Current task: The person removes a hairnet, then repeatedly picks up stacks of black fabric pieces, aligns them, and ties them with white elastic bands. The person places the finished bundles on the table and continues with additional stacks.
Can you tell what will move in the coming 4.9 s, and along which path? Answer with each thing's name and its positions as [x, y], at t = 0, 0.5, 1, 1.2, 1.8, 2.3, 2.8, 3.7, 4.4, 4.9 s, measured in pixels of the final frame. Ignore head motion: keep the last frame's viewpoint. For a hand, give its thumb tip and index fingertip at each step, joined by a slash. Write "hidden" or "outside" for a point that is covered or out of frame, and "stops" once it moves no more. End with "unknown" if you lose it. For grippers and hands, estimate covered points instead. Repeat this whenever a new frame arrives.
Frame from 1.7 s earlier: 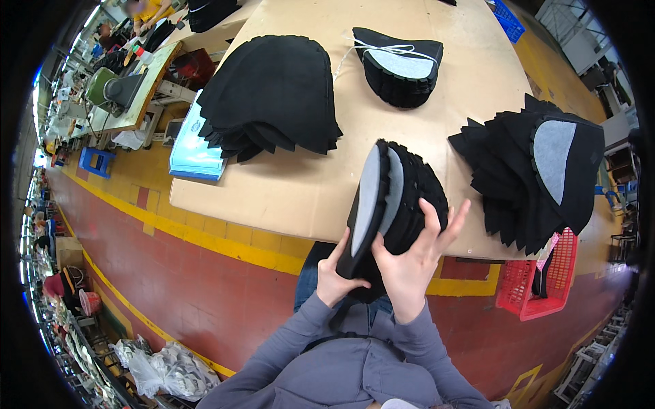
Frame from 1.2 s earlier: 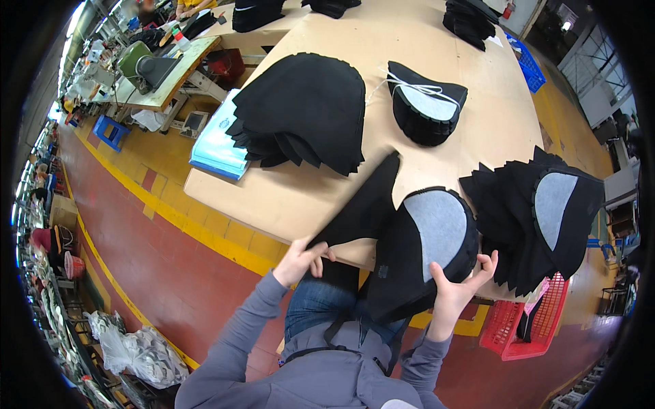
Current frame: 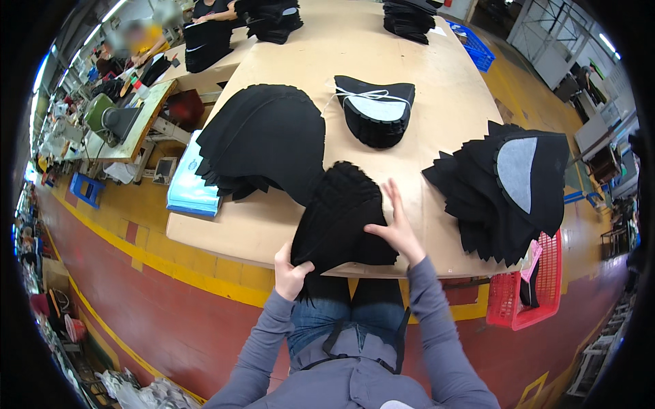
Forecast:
stack of black fabric pieces with grey patches: [343, 220] [374, 245] [380, 246] [384, 192] [392, 191] stops
second stack of black fabric pieces: [527, 179] [527, 179] [527, 179] [527, 179] [449, 196] [378, 247] [401, 227] [377, 245] [415, 257] [405, 252]
left hand: [310, 261]/[307, 237] [347, 245]/[336, 216] [343, 228]/[343, 217] [351, 201]/[345, 200] [338, 205]/[383, 233] [346, 255]/[356, 263] [330, 226]/[344, 235] [338, 236]/[347, 244] [376, 284]/[377, 251] [385, 275]/[375, 234]
right hand: [364, 228]/[391, 181] [393, 252]/[415, 229] [415, 231]/[425, 221] [466, 200]/[482, 189] [454, 291]/[442, 279] [522, 197]/[549, 198] [449, 241]/[449, 226] [522, 231]/[544, 221] [433, 278]/[443, 258] [427, 269]/[450, 235]

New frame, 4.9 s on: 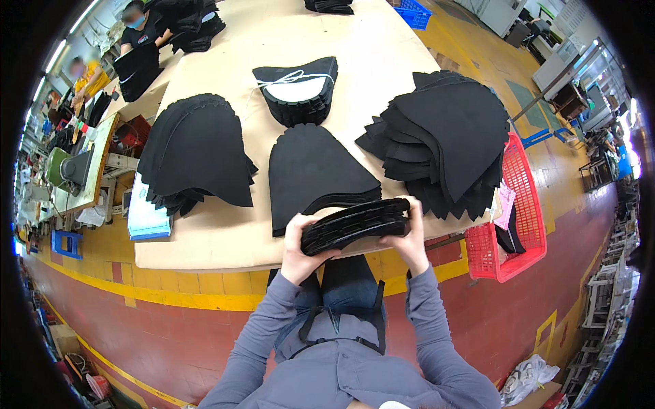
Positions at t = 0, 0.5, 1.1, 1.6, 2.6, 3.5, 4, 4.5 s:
second stack of black fabric pieces: [354, 227] [345, 224] [369, 235] [356, 217] [333, 210] [335, 224] [338, 217] [353, 215]
left hand: [336, 255]/[313, 217] [323, 249]/[302, 225] [337, 253]/[316, 216] [345, 251]/[313, 214] [302, 254]/[337, 246] [274, 236]/[315, 247] [293, 247]/[319, 250] [330, 250]/[306, 211]
right hand: [379, 241]/[395, 201] [370, 238]/[385, 209] [404, 220]/[419, 198] [387, 245]/[405, 185] [373, 207]/[379, 204] [470, 168]/[486, 141] [374, 221]/[389, 201] [385, 234]/[396, 191]

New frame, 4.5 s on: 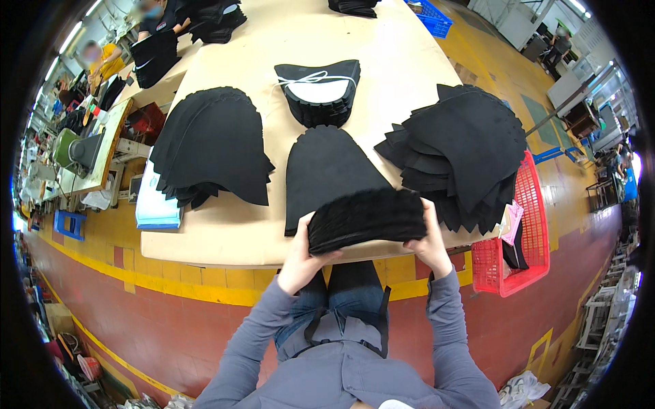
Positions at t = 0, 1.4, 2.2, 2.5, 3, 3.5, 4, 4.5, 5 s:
second stack of black fabric pieces: [366, 220] [360, 223] [326, 215] [323, 216] [323, 218] [337, 222] [351, 221] stops
left hand: [343, 255]/[322, 214] [350, 284]/[329, 233] [321, 266]/[326, 256] [316, 270]/[323, 256] [318, 269]/[322, 253] [334, 276]/[330, 256] [343, 278]/[331, 254] [341, 278]/[331, 256] [335, 277]/[330, 255]
right hand: [397, 242]/[411, 200] [396, 216]/[400, 202] [339, 248]/[351, 221] [331, 247]/[342, 221] [330, 249]/[340, 230] [364, 238]/[366, 219] [364, 238]/[367, 221] [356, 238]/[363, 221] [348, 239]/[362, 223]

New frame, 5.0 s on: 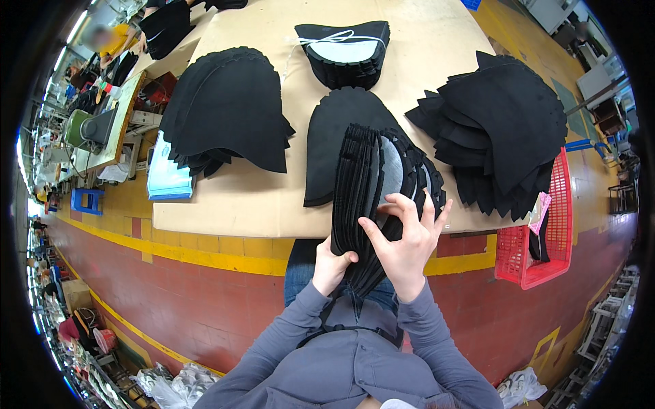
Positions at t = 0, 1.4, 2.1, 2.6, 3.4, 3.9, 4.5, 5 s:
second stack of black fabric pieces: [381, 192] [389, 194] [376, 189] [380, 191] [349, 192] [330, 215] [263, 216] [405, 205]
black fabric piece: hidden hidden hidden hidden [364, 184] [340, 210] [537, 128] [523, 124]
left hand: [356, 256]/[353, 230] [345, 247]/[356, 228] [330, 237]/[348, 227] [333, 238]/[347, 228] [324, 225]/[319, 202] [303, 252]/[297, 224] [219, 266]/[224, 228] [396, 277]/[397, 239]
right hand: [373, 215]/[391, 199] [367, 219]/[388, 211] [361, 213]/[370, 211] [366, 217]/[374, 219] [418, 185]/[422, 172] [366, 169]/[375, 144] [553, 149]/[579, 141] [386, 266]/[405, 241]

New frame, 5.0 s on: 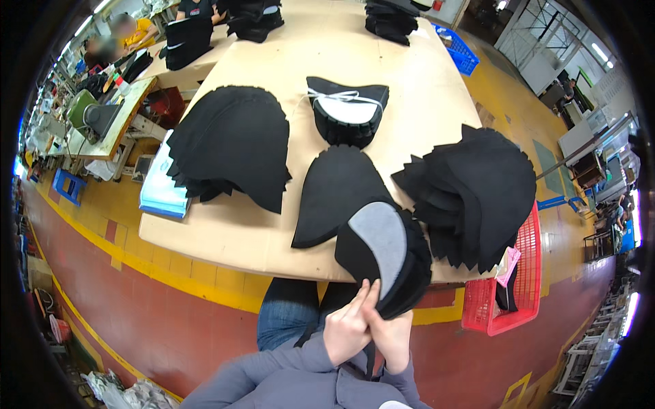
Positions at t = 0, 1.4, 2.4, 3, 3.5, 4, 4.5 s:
stack of black fabric pieces with grey patches: [333, 189] [345, 196] [346, 249] [326, 220] [329, 239] [344, 245] [344, 245]
second stack of black fabric pieces: [384, 254] [346, 190] hidden hidden hidden hidden hidden
white elastic band: hidden hidden hidden hidden hidden [504, 218] [538, 225]
left hand: [370, 316]/[375, 282] [317, 208]/[307, 201] [322, 244]/[310, 199] [287, 247]/[288, 227] [284, 247]/[288, 243] [266, 259]/[253, 238] [207, 223]/[209, 202]
right hand: [364, 304]/[381, 284] [375, 197]/[384, 177] [379, 249]/[394, 224] [360, 263]/[383, 227] [418, 265]/[417, 254] [494, 215]/[495, 217] [548, 237]/[549, 233]

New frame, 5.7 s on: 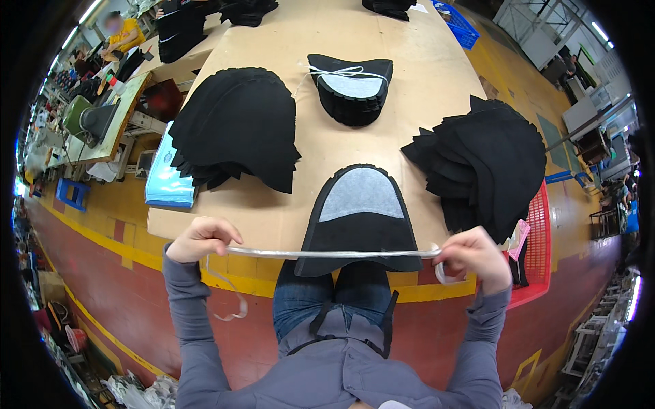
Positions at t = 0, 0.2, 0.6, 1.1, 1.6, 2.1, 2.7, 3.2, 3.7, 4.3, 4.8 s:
stack of black fabric pieces with grey patches: [358, 220] [358, 220] [354, 234] [343, 290] [363, 230] [355, 233] stops
white elastic band: [333, 253] [358, 225] [352, 236] [342, 298] [295, 223] [270, 262] [334, 208] [324, 203] [317, 213] [336, 231] [330, 228]
left hand: [247, 252]/[254, 244] [284, 231]/[287, 231] [291, 239]/[295, 240] [302, 288]/[310, 286] [299, 220]/[310, 212] [289, 211]/[297, 206] [331, 199]/[339, 202] [317, 209]/[324, 213] [322, 212]/[330, 213] [308, 222]/[312, 223] [322, 221]/[330, 222]
right hand: [436, 260]/[431, 266] [433, 224]/[431, 231] [401, 244]/[393, 247] [381, 287]/[372, 281] [416, 228]/[405, 220] [421, 218]/[421, 209] [339, 190]/[330, 198] [343, 189]/[335, 197] [325, 229]/[316, 226] [362, 231]/[360, 232] [326, 215]/[326, 216]

